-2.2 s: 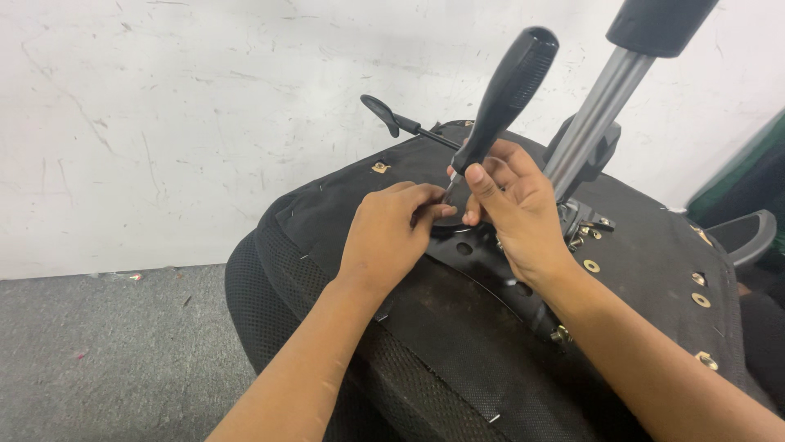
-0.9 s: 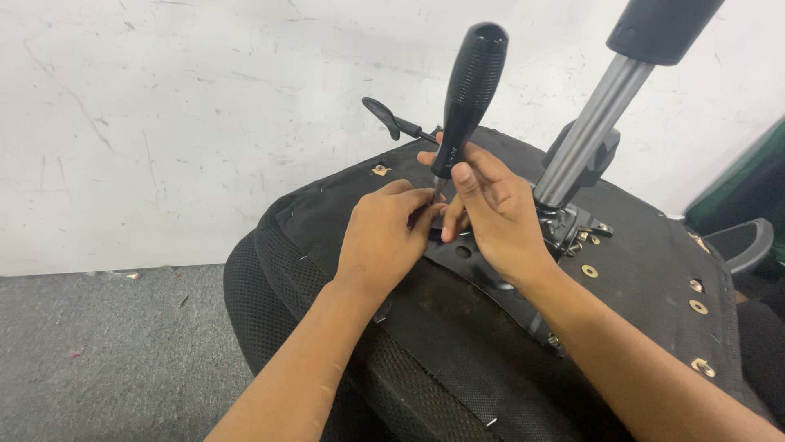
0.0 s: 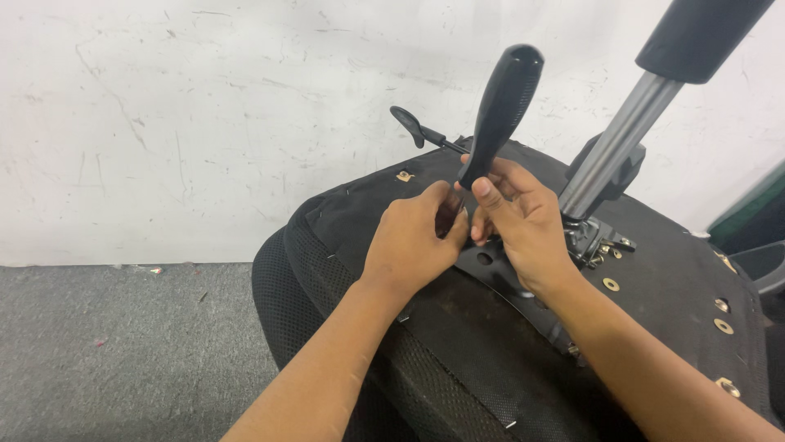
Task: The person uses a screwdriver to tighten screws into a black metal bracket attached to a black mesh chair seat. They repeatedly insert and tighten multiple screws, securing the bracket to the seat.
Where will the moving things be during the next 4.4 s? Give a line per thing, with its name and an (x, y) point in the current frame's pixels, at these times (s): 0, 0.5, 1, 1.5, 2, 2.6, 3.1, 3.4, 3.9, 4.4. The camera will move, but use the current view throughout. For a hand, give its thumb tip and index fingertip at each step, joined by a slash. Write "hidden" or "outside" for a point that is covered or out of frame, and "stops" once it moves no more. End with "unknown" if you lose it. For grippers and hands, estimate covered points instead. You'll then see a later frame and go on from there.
right hand: (481, 183)/(472, 162) (493, 182)/(478, 155) (470, 187)/(476, 166) (484, 175)/(472, 160) (470, 188)/(471, 167) (479, 176)/(459, 152) (464, 188)/(472, 166) (478, 181)/(468, 156) (468, 187)/(482, 172) (475, 183)/(478, 162)

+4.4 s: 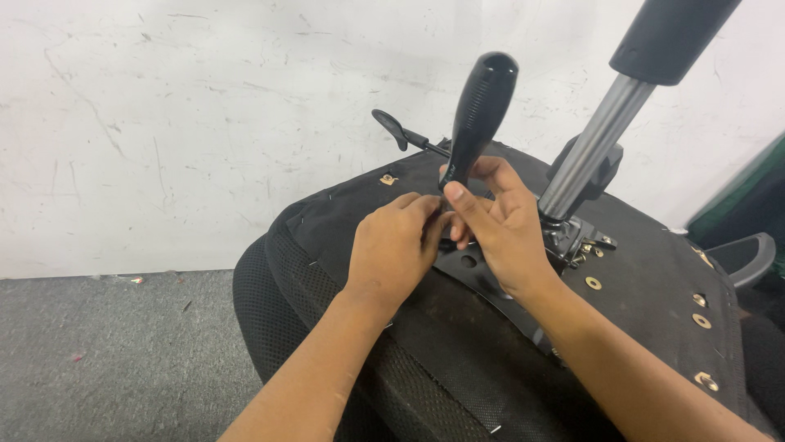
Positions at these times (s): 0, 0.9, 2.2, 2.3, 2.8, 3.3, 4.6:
black-handled screwdriver: (467, 147) (470, 146) (478, 145) (479, 146) (475, 142) (471, 141) (489, 152)
right hand: (456, 187)/(460, 166) (451, 189)/(466, 174) (448, 196)/(446, 169) (449, 195)/(447, 169) (448, 196)/(451, 169) (471, 180)/(451, 159) (463, 192)/(484, 181)

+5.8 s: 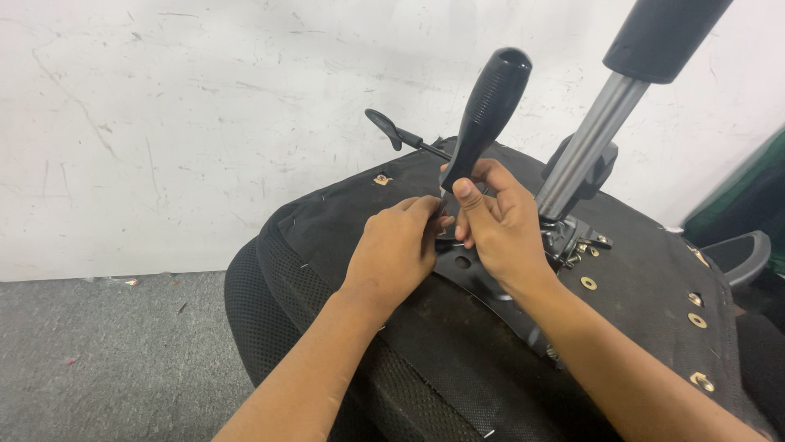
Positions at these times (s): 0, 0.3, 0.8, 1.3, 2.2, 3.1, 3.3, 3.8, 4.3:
black-handled screwdriver: (470, 145) (468, 141) (471, 144) (487, 149) (476, 143) (477, 145) (475, 143) stops
left hand: (436, 224)/(437, 209) (433, 224)/(437, 208) (432, 228)/(436, 213) (447, 226)/(436, 220) (430, 224)/(437, 220) (444, 220)/(436, 226) (450, 223)/(434, 217) (443, 218)/(438, 216) (442, 224)/(436, 222)
right hand: (459, 180)/(449, 175) (453, 178)/(453, 177) (450, 176)/(440, 170) (446, 183)/(466, 163) (440, 197)/(445, 191) (450, 183)/(447, 170) (443, 182)/(451, 168) (463, 164)/(445, 144) (448, 173)/(444, 163)

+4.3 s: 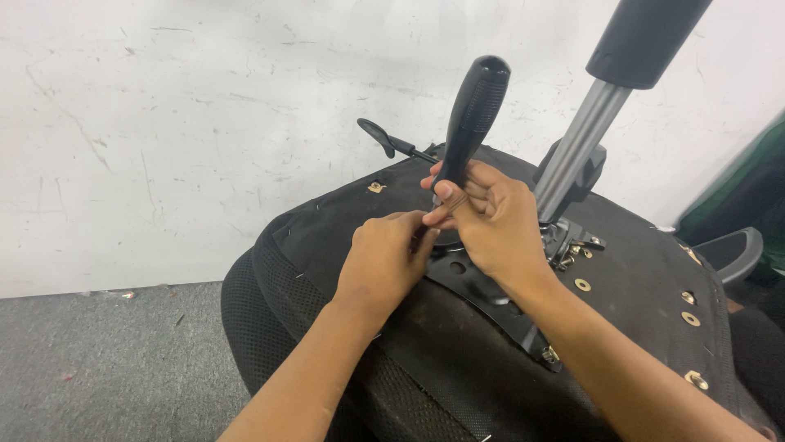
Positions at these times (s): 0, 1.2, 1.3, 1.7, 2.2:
right hand: (437, 182)/(434, 172) (435, 183)/(425, 165) (434, 182)/(425, 164) (430, 177)/(426, 164) (437, 176)/(424, 143)

